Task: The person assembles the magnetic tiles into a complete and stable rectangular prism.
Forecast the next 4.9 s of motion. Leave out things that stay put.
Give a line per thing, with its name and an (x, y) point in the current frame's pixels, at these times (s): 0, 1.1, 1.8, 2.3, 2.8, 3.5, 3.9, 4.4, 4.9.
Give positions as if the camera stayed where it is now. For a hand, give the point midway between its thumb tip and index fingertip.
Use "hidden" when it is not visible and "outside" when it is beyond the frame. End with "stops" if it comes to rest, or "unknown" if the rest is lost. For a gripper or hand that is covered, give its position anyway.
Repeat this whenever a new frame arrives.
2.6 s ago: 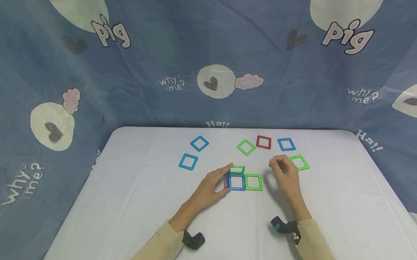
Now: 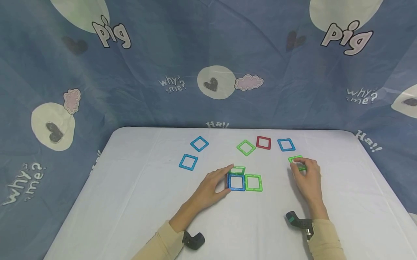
green square magnetic tile: (298, 163) (298, 163) (298, 163) (296, 161) (294, 158) (292, 159) (288, 160) (283, 161) (275, 164)
right hand: (286, 161) (289, 165) (290, 165) (293, 163) (296, 160) (295, 159) (290, 159) (285, 159) (277, 161)

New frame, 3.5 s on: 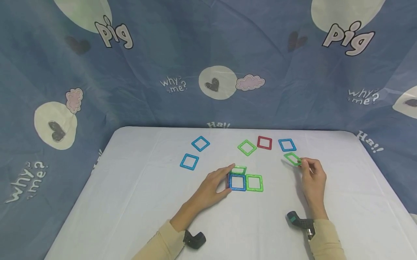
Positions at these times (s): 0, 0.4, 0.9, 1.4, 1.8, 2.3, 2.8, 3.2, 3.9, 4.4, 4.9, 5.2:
green square magnetic tile: (293, 159) (289, 160) (284, 161) (276, 164) (272, 166) (268, 167) (266, 168) (265, 169) (262, 170) (258, 170) stops
right hand: (296, 159) (291, 159) (286, 160) (278, 161) (274, 162) (269, 163) (266, 164) (265, 165) (261, 166) (259, 167) stops

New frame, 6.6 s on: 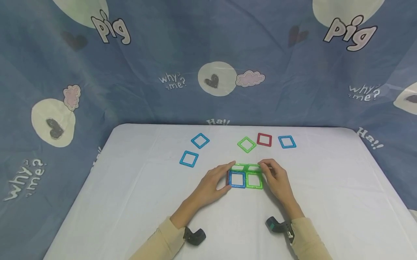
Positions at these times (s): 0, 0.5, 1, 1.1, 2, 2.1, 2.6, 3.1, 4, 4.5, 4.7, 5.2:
right hand: (253, 164) (253, 164) (254, 164) (255, 163) (254, 160) (253, 158) (249, 156) (245, 152) stops

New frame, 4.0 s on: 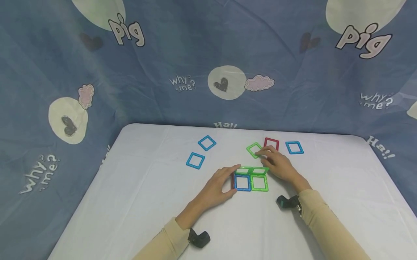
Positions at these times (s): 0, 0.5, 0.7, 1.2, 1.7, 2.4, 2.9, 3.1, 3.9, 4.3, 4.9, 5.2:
green square magnetic tile: (255, 150) (257, 151) (257, 153) (258, 153) (260, 151) (268, 151) (276, 159) (278, 160) (283, 164) (283, 168) (281, 171) (281, 173)
right hand: (252, 157) (252, 158) (252, 160) (253, 157) (255, 154) (260, 151) (269, 154) (271, 154) (278, 159) (279, 161) (277, 163) (275, 164)

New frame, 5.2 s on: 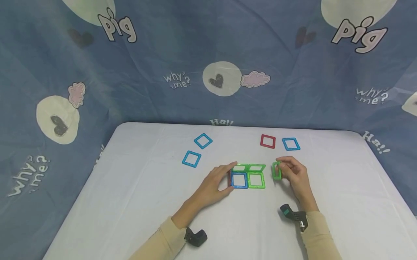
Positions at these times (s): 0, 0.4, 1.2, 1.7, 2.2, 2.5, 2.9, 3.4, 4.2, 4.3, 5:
green square magnetic tile: (277, 170) (275, 174) (272, 176) (272, 175) (270, 177) (270, 177) stops
right hand: (272, 161) (270, 163) (267, 165) (266, 164) (264, 166) (263, 166) stops

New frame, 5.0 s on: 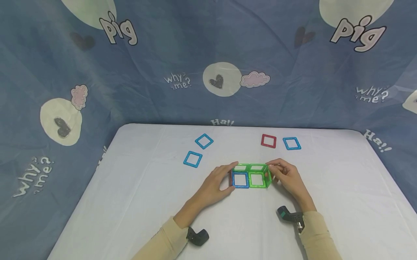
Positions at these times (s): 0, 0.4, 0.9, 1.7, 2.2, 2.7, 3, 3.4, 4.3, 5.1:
right hand: (261, 166) (263, 165) (270, 164) (277, 155) (280, 156) (284, 152) (288, 147) stops

